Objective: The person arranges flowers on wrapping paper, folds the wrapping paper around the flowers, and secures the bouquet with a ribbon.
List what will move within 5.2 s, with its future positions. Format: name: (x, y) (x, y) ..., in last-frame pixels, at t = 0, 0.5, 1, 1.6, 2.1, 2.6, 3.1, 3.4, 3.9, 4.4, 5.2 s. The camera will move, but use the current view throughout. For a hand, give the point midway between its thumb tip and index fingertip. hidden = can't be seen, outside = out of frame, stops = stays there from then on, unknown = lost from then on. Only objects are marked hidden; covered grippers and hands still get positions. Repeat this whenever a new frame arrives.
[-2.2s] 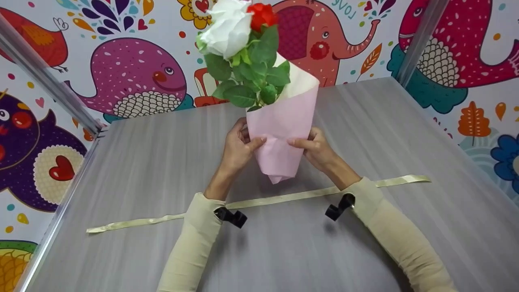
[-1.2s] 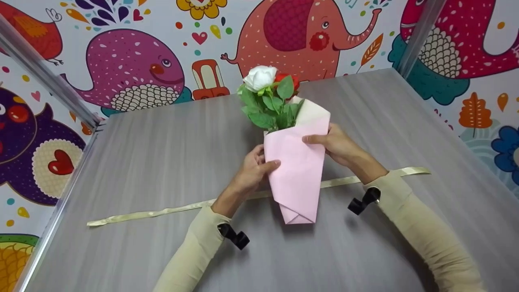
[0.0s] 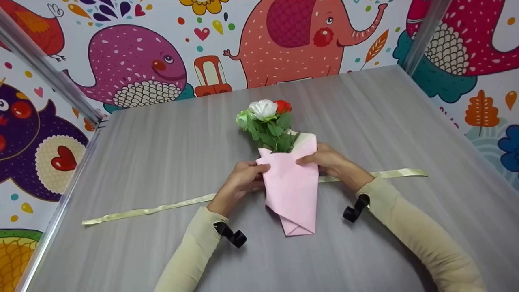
left hand: (269, 170) (262, 170) (260, 175) (262, 180) (262, 180) (262, 185) (263, 185) (266, 181) (271, 173) (270, 181) (270, 177)
right hand: (297, 162) (297, 155) (301, 160) (304, 158) (272, 203) (267, 176) (259, 165) (260, 161) (259, 154) (257, 157) (273, 164)

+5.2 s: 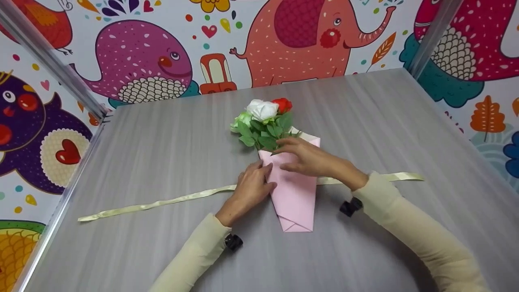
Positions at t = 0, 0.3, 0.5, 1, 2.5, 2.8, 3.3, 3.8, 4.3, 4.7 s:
cream satin ribbon: (234, 188) (234, 188) (234, 188) (234, 188) (267, 186) (267, 185) (268, 175) (272, 172) (276, 167) (277, 160)
left hand: (274, 177) (273, 178) (274, 179) (248, 183) (239, 183) (247, 177) (265, 171) (275, 168) (276, 162) (276, 155)
right hand: (277, 164) (292, 179) (296, 183) (322, 174) (350, 165) (339, 161) (312, 159) (290, 157) (280, 157) (279, 156)

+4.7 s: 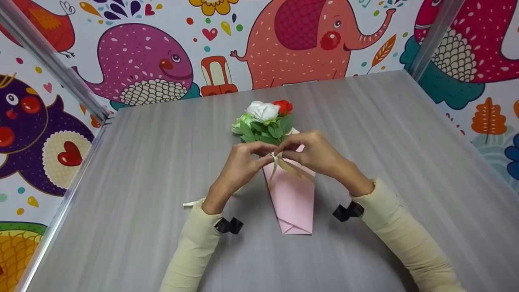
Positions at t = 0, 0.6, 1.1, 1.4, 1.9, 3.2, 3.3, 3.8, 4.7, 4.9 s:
cream satin ribbon: (277, 162) (275, 164) (278, 164) (275, 167) (281, 168) (284, 165) (283, 164) (283, 161) (291, 175) (291, 175)
left hand: (276, 158) (272, 165) (269, 169) (267, 169) (277, 169) (279, 169) (278, 170) (266, 168) (227, 189) (220, 190)
right hand: (279, 158) (276, 161) (281, 159) (288, 167) (286, 177) (283, 173) (288, 171) (298, 162) (359, 176) (362, 177)

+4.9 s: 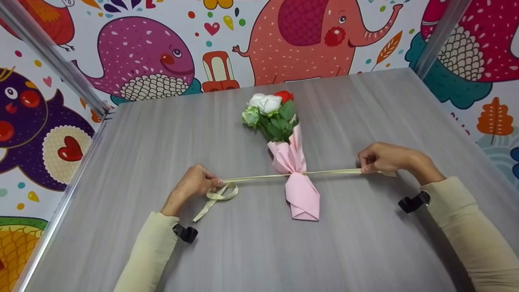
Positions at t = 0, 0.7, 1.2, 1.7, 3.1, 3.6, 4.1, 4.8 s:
left hand: (220, 188) (215, 187) (230, 186) (260, 194) (272, 163) stops
right hand: (364, 177) (365, 179) (354, 175) (335, 183) (332, 162) (326, 158) (319, 161) (316, 144)

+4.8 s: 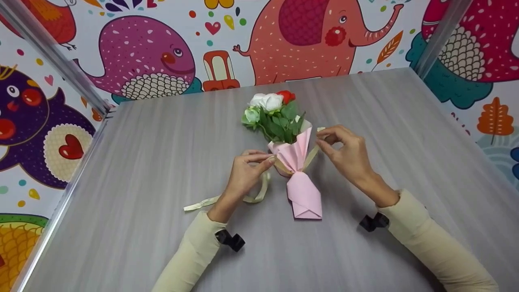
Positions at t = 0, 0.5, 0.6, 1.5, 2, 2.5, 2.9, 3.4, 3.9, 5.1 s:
left hand: (274, 163) (276, 165) (276, 166) (278, 166) (276, 164) (276, 166) (277, 182) (270, 184) (267, 180) (285, 188)
right hand: (316, 143) (284, 150) (284, 154) (279, 168) (278, 170) (283, 162) (285, 159) (286, 156) stops

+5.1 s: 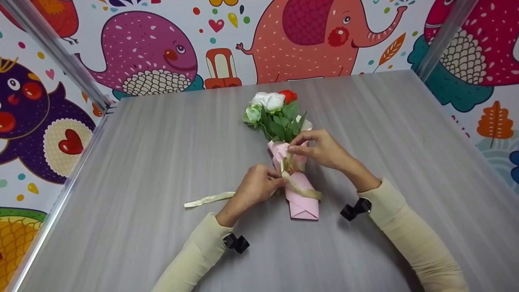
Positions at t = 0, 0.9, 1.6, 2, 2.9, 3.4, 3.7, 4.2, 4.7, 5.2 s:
left hand: (286, 187) (289, 169) (283, 168) (280, 167) (270, 171) (292, 172) (293, 176) (291, 176) (287, 170) (287, 165)
right hand: (289, 154) (286, 158) (295, 187) (294, 197) (322, 187) (321, 186) (322, 184) (320, 183) (316, 182) (307, 172)

